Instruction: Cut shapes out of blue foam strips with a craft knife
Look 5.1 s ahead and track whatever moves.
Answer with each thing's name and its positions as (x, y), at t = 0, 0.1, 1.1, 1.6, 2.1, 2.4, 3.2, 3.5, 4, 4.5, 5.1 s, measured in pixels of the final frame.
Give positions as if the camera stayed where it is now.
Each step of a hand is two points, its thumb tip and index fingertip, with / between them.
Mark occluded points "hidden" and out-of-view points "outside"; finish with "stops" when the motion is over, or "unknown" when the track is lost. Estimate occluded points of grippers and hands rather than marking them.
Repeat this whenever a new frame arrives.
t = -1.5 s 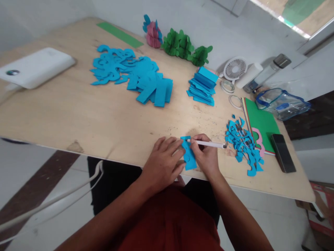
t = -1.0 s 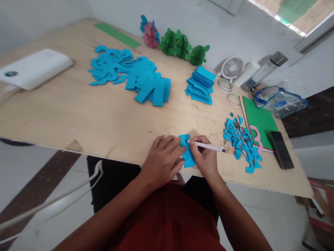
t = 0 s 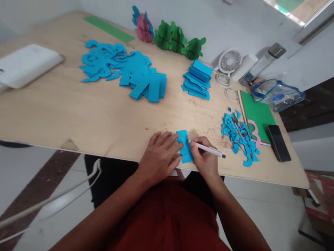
white pen: (207, 149) (207, 149) (207, 156) (209, 153) (210, 153) (212, 156) (212, 166) (211, 171) (209, 175) (208, 177) (212, 171)
right hand: (192, 143)/(191, 144) (192, 143)/(192, 145) (192, 149)/(191, 152) (193, 148)/(192, 150) (194, 149)/(194, 152) (196, 151)/(196, 154) (198, 157)/(196, 160) (197, 160)/(195, 161) (197, 163)/(194, 166) (197, 165)/(194, 166) (194, 166)/(192, 167)

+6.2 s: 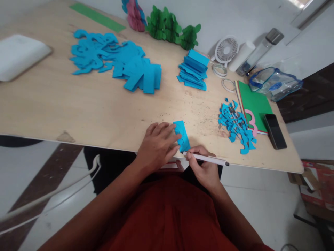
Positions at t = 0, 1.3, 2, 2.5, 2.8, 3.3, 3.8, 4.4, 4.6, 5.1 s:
white pen: (206, 158) (211, 155) (213, 152) (213, 152) (212, 153) (211, 156) (207, 158) (217, 157) (209, 162) (200, 165)
right hand: (188, 154)/(187, 156) (193, 150)/(193, 153) (196, 146)/(196, 149) (196, 146)/(196, 149) (196, 147)/(195, 150) (194, 150)/(193, 153) (191, 153)/(190, 155) (198, 150)/(196, 150) (194, 150)/(189, 144) (189, 151)/(184, 146)

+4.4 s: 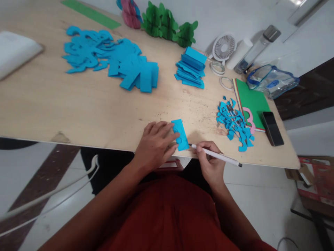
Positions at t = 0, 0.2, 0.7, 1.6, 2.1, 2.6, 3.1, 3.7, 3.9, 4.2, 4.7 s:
white pen: (216, 155) (208, 160) (199, 163) (200, 146) (199, 146) (200, 146) (201, 147) (201, 150) stops
right hand: (197, 148)/(195, 149) (193, 148)/(188, 143) (187, 150)/(182, 144) (184, 141)/(183, 142) (183, 141)/(182, 142) (184, 141)/(183, 141) (187, 140)/(186, 142) (188, 141)/(186, 143) (188, 142)/(186, 143) (188, 142)/(186, 145) (187, 142)/(186, 146)

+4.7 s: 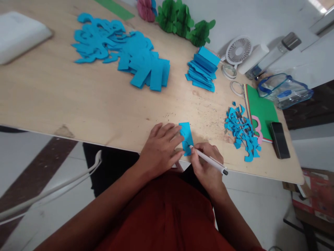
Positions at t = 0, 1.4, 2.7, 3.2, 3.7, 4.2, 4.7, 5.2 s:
white pen: (208, 160) (207, 160) (209, 157) (219, 153) (203, 163) stops
left hand: (181, 150)/(184, 140) (181, 149)/(184, 140) (182, 150)/(185, 140) (182, 150)/(184, 140) (181, 150)/(185, 140) (178, 148)/(184, 141) (172, 155)/(183, 140) (172, 156)/(182, 140)
right hand: (195, 149)/(193, 153) (192, 151)/(190, 154) (192, 150)/(191, 153) (201, 144)/(198, 144) (193, 148)/(187, 141) stops

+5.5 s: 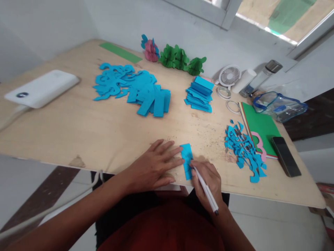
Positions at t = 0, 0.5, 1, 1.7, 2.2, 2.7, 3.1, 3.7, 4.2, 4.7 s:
white pen: (206, 189) (206, 188) (212, 178) (203, 163) (202, 163) (203, 165) (206, 169) (207, 171) stops
right hand: (195, 171)/(189, 165) (195, 171)/(189, 164) (196, 166)/(190, 161) (188, 157)/(187, 156) (188, 157)/(186, 156) (189, 158)/(186, 158) (191, 160)/(189, 159) (193, 162)/(190, 161) stops

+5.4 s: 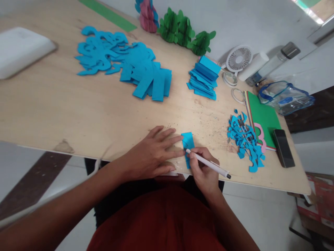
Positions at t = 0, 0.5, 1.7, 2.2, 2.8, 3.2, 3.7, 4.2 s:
white pen: (208, 163) (209, 158) (205, 158) (214, 163) (200, 169) (200, 169) (206, 166) (222, 160)
small blue cutout template: (187, 146) (187, 146) (187, 146) (187, 146) (189, 147) (190, 148) (196, 150) (207, 141)
left hand: (174, 168)/(185, 153) (175, 169)/(186, 154) (176, 169)/(186, 154) (175, 168)/(185, 155) (174, 163)/(185, 149) (181, 141)/(183, 139) (185, 142)/(182, 145) (192, 140)/(190, 133)
right hand: (192, 155)/(189, 154) (193, 150)/(191, 148) (192, 150)/(189, 148) (199, 152)/(195, 150) (196, 155)/(190, 148) (197, 157)/(191, 148) (201, 157)/(199, 145) (217, 147)/(214, 142)

